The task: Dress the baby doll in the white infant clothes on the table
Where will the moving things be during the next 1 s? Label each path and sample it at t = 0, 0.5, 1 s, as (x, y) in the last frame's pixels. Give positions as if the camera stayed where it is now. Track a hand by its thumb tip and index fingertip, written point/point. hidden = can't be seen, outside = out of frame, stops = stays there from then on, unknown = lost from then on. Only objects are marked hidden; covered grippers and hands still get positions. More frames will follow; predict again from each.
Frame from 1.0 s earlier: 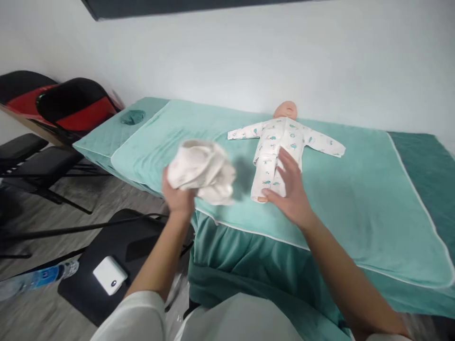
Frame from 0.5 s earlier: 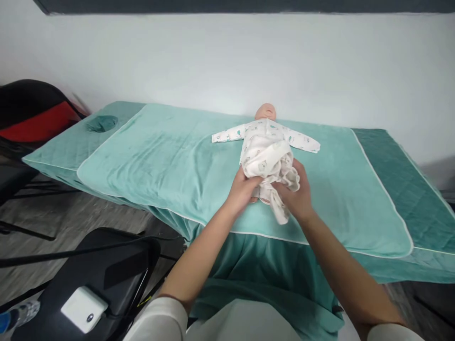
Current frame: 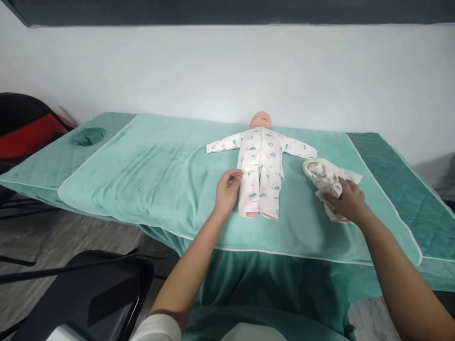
left hand: (240, 177)/(241, 173) (258, 132)/(265, 128) (257, 131)/(263, 128)
right hand: (326, 189)/(340, 175) (270, 143)/(272, 135) (264, 132)/(263, 129)

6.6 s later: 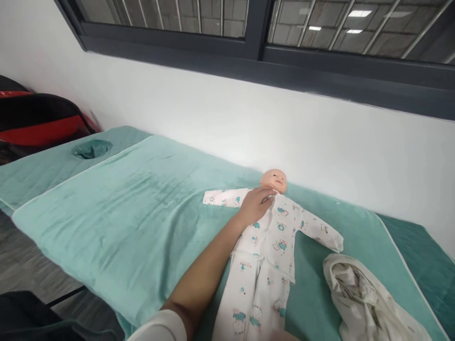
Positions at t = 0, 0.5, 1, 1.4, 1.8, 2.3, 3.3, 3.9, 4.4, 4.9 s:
left hand: (272, 198)/(279, 196) (272, 198)/(279, 196) (274, 201)/(277, 202) (272, 214)/(277, 211) (273, 215)/(277, 210) (273, 215)/(276, 211) (272, 218)/(278, 220) (273, 234)/(269, 234) stops

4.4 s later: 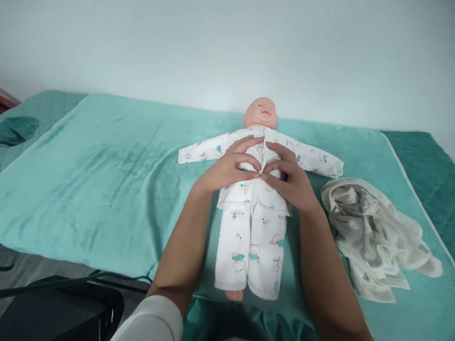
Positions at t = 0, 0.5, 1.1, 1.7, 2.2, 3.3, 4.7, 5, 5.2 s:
baby doll: (257, 169) (257, 169) (257, 169) (257, 169) (257, 169) (257, 169) (260, 171) (273, 172) (275, 172)
white printed baby shirt: (259, 170) (257, 170) (257, 170) (258, 171) (259, 170) (269, 165) (228, 176) (234, 179) (234, 180)
left hand: (261, 176)/(259, 175) (261, 176)/(255, 177) (260, 174)/(253, 176) (260, 172)/(257, 175) (264, 177)/(261, 175) (232, 141)/(238, 135) (210, 144)/(215, 136) (207, 152)/(215, 146) (206, 155)/(213, 149)
right hand: (262, 175)/(264, 176) (261, 174)/(263, 175) (264, 174)/(264, 177) (262, 175)/(260, 177) (260, 172)/(270, 156) (283, 141)/(273, 134) (230, 148)/(230, 140) (243, 142)/(247, 133) (244, 143)/(247, 134)

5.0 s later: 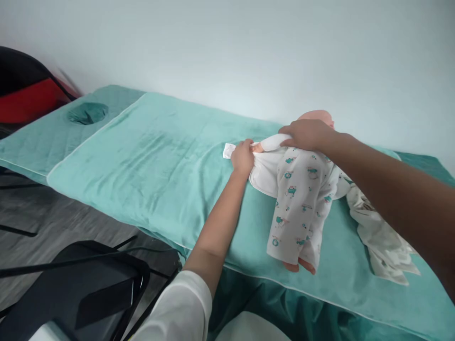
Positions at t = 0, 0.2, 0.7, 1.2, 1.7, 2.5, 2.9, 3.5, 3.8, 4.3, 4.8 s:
baby doll: (307, 167) (308, 167) (300, 170) (297, 165) (297, 165) (287, 159) (284, 157) (285, 155) (290, 156) (298, 156) (303, 158)
white printed baby shirt: (266, 172) (265, 173) (263, 175) (260, 173) (322, 183) (327, 181) (326, 181) (333, 177) (346, 179) stops
left hand: (248, 147)/(253, 144) (246, 150)/(251, 146) (251, 150)/(253, 141) (250, 149)/(252, 139) (272, 150)/(279, 139) (320, 157)/(319, 156) (318, 159)/(318, 157) (304, 144)/(310, 142) (307, 148)/(313, 145) (320, 157)/(317, 152) (275, 148)/(271, 141)
right hand: (281, 142)/(284, 136) (282, 143)/(283, 136) (271, 147)/(270, 141) (314, 144)/(308, 139) (323, 161)/(322, 150) (332, 159)/(328, 156) (331, 159)/(326, 156) (338, 160)/(337, 157) (343, 161)/(348, 151) (335, 161)/(338, 150) (305, 162)/(300, 148)

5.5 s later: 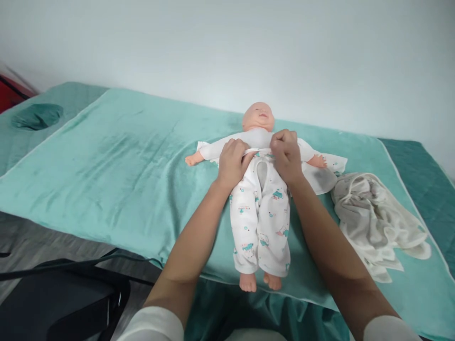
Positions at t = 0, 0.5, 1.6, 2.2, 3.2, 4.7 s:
white printed baby pants: (260, 213) (261, 213) (264, 207) (261, 195) (261, 206) (260, 224)
left hand: (255, 151)/(248, 154) (242, 158)/(236, 161) (251, 179)/(243, 163) (247, 168)/(240, 167) (243, 179)/(240, 177) (245, 212)/(243, 216)
right hand: (274, 143)/(273, 157) (288, 167)/(295, 180) (283, 165)/(290, 174) (281, 155)/(286, 163) (271, 205)/(275, 192) (264, 247)/(275, 222)

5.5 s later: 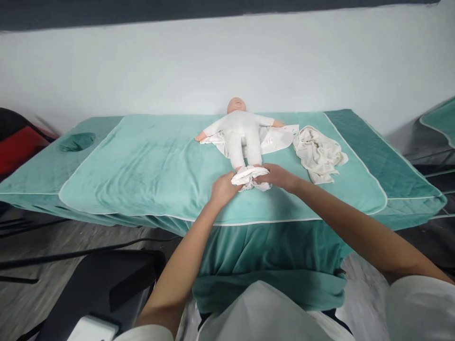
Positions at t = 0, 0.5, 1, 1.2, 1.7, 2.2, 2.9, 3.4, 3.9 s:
baby doll: (240, 127) (240, 127) (240, 127) (240, 127) (240, 127) (240, 128) (217, 124) (178, 129) (177, 127)
white printed baby pants: (251, 177) (245, 176) (251, 148) (231, 126) (211, 165) (217, 167) stops
left hand: (242, 183)/(236, 184) (228, 175)/(222, 169) (222, 135)/(208, 129) (200, 109)/(186, 100) (223, 154)/(222, 143) (230, 137)/(232, 146) (207, 122)/(212, 129) (166, 129)/(174, 138) (162, 136)/(157, 137)
right hand: (254, 181)/(255, 176) (253, 162)/(265, 170) (257, 79)/(268, 82) (238, 80)/(239, 60) (217, 139)/(212, 129) (246, 115)/(256, 105) (215, 103)/(223, 102) (178, 111)/(186, 105) (198, 137)/(198, 136)

